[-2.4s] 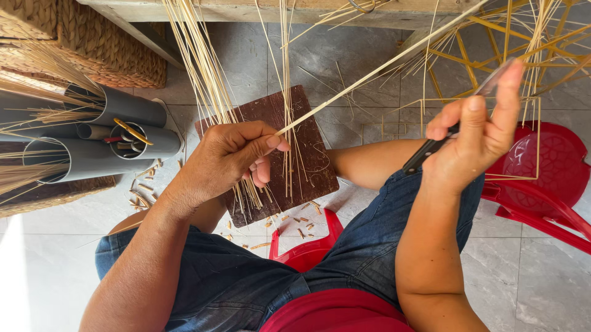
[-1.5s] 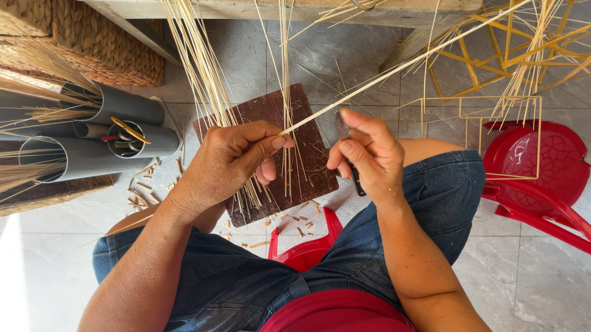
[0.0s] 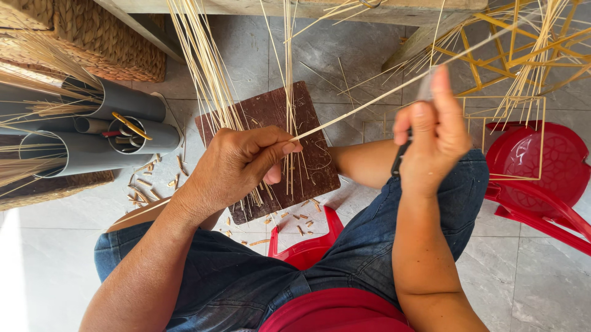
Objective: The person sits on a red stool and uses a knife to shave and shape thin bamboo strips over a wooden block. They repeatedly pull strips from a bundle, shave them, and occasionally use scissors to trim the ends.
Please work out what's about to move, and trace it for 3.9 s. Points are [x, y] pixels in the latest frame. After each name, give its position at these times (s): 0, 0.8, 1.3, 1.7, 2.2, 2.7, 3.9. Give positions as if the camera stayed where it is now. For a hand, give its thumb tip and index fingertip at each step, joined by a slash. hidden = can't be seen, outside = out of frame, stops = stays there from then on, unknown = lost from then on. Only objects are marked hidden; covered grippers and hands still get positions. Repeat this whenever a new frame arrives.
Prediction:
black-handled knife: [413, 124] [357, 155] [350, 154] [352, 158] [343, 166] [331, 183] [335, 199]
thin bamboo strip: [356, 111] [362, 98] [353, 94] [305, 122] [375, 104] [360, 81] [282, 30]
left hand: [291, 148]/[299, 148] [289, 140]/[293, 128] [302, 130]/[313, 123] [285, 133]/[314, 104] [318, 135]/[318, 125] [312, 124]/[319, 125] [277, 42]/[289, 44]
right hand: [418, 105]/[437, 79] [359, 139]/[365, 86] [348, 141]/[347, 103] [348, 145]/[345, 111] [342, 152]/[334, 118] [330, 174]/[314, 150] [340, 199]/[321, 200]

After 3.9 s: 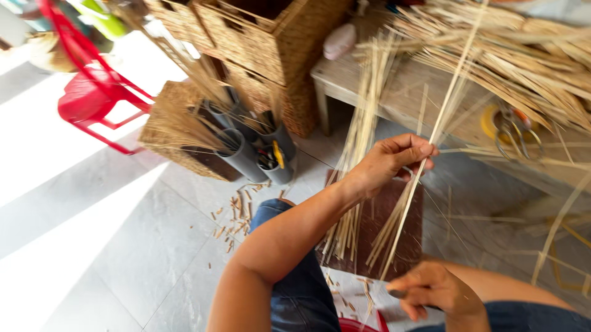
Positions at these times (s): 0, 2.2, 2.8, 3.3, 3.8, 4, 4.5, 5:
black-handled knife: [406, 295] [446, 254] [442, 254] [435, 250] [424, 250] [425, 250] [425, 252] [465, 264]
thin bamboo strip: hidden hidden hidden hidden hidden [347, 147] [436, 181] [456, 230]
right hand: [411, 298]/[391, 287] [457, 238]/[449, 227] [452, 241]/[443, 231] [443, 236]/[433, 227] [432, 234]/[422, 225] [432, 234]/[423, 225] [422, 233]/[420, 214] [456, 240]/[447, 236]

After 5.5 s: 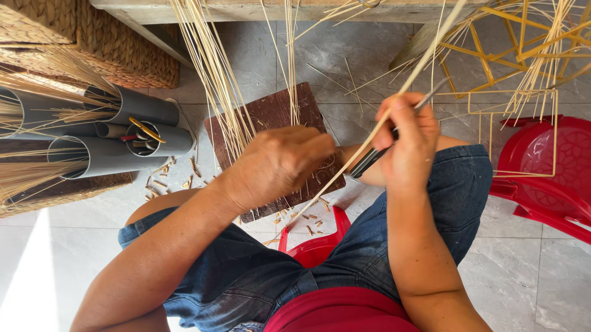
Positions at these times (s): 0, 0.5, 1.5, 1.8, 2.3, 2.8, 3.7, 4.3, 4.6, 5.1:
black-handled knife: [397, 131] [442, 121] [397, 130] [386, 134] [369, 140] [374, 135] [361, 155] [438, 131] [393, 156] [366, 154]
thin bamboo strip: [388, 115] [429, 108] [242, 94] [226, 102] hidden hidden hidden hidden hidden hidden
thin bamboo strip: [278, 53] [278, 53] [278, 53] [278, 53] [278, 53] [279, 56] [362, 119] [332, 128] [321, 120] [333, 126]
left hand: [314, 159]/[321, 148] [113, 102]/[108, 98] [242, 82]/[241, 84] [223, 86]/[216, 90] [300, 94]/[292, 74] [270, 32]/[267, 27] [321, 145]/[321, 138] [278, 151]/[281, 148] [284, 146]/[286, 141] [295, 149]/[295, 140]
right hand: [400, 103]/[395, 108] [456, 88]/[446, 96] [393, 102]/[389, 90] [384, 105]/[377, 97] [381, 107]/[354, 108] [393, 102]/[364, 97] [353, 135]/[341, 118] [450, 103]/[443, 83] [402, 124]/[395, 85] [363, 131]/[350, 108]

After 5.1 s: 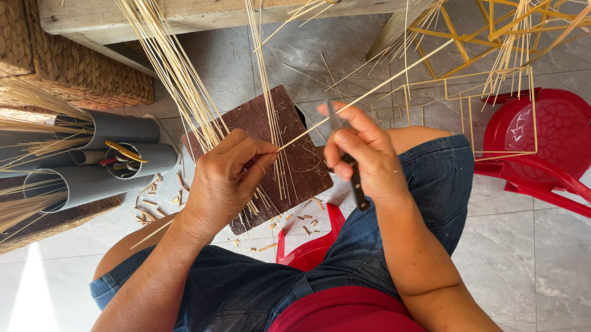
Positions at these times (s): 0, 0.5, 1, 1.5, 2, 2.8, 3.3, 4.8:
black-handled knife: [346, 155] [433, 116] [333, 162] [387, 133] [347, 166] [342, 161] [384, 137] [337, 157]
thin bamboo strip: [309, 130] [295, 115] [310, 131] [304, 139] [309, 127] [313, 136] [310, 140] [305, 128]
left hand: [274, 159]/[273, 149] [258, 151]/[258, 143] [277, 159]/[279, 154] [264, 166]/[272, 164] [276, 157]/[279, 151] [276, 163]/[285, 163] [267, 169]/[275, 167] [283, 148]/[284, 141]
right hand: [340, 132]/[325, 110] [443, 86]/[440, 56] [322, 144]/[305, 126] [391, 110]/[380, 88] [338, 145]/[322, 111] [336, 143]/[318, 122] [384, 119]/[369, 92] [332, 138]/[318, 113]

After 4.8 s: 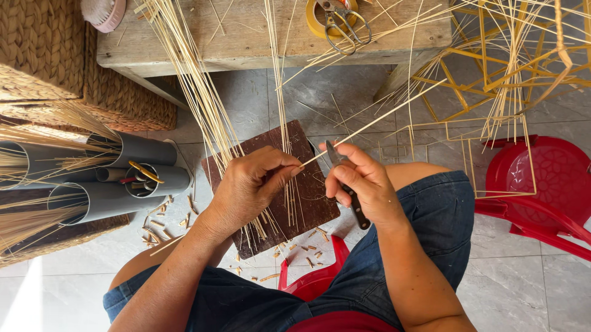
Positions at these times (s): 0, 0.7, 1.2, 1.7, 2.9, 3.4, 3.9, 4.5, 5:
black-handled knife: [346, 184] [376, 166] [341, 185] [360, 179] [374, 175] [402, 169] [360, 180] [362, 188] [329, 198]
thin bamboo strip: [319, 156] [303, 163] [310, 164] [311, 167] [304, 170] [295, 160] [304, 168] [232, 121] [255, 139]
left hand: [297, 173]/[298, 166] [278, 181]/[283, 179] [287, 183]/[291, 179] [282, 188]/[287, 183] [277, 188]/[279, 183] [268, 180]/[269, 175] [282, 186]/[284, 182] [231, 134]/[234, 126] [266, 144]/[266, 139]
right hand: [342, 166]/[330, 144] [377, 144]/[367, 123] [334, 167]/[321, 147] [357, 160]/[343, 143] [373, 156]/[361, 135] [404, 145]/[400, 110] [355, 159]/[343, 140] [364, 171]/[345, 159] [322, 183]/[312, 149]

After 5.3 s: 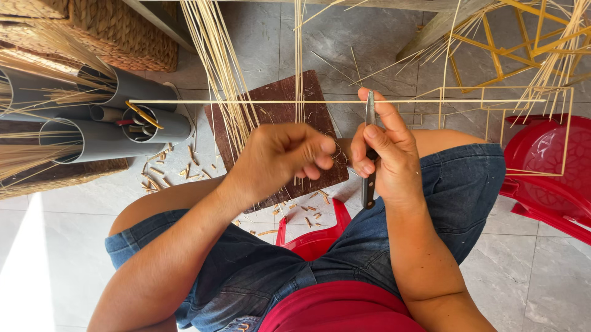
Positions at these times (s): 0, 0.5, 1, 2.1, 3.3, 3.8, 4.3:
black-handled knife: [369, 149] [369, 152] [377, 149] [387, 160] [426, 135] [439, 136] [452, 134]
thin bamboo strip: [337, 101] [376, 104] [361, 112] [346, 111] [332, 125] [322, 127] [315, 125]
left hand: [320, 139]/[328, 138] [308, 138]/[309, 128] [297, 143]/[301, 135] [281, 141]/[289, 129] [264, 146]/[276, 142] [254, 146]/[269, 137] [241, 141]/[255, 134]
right hand: [370, 127]/[363, 92] [361, 134]/[354, 98] [377, 123]/[366, 99] [387, 130]/[384, 92] [436, 108]/[427, 88] [454, 107]/[446, 87] [479, 104]/[473, 85]

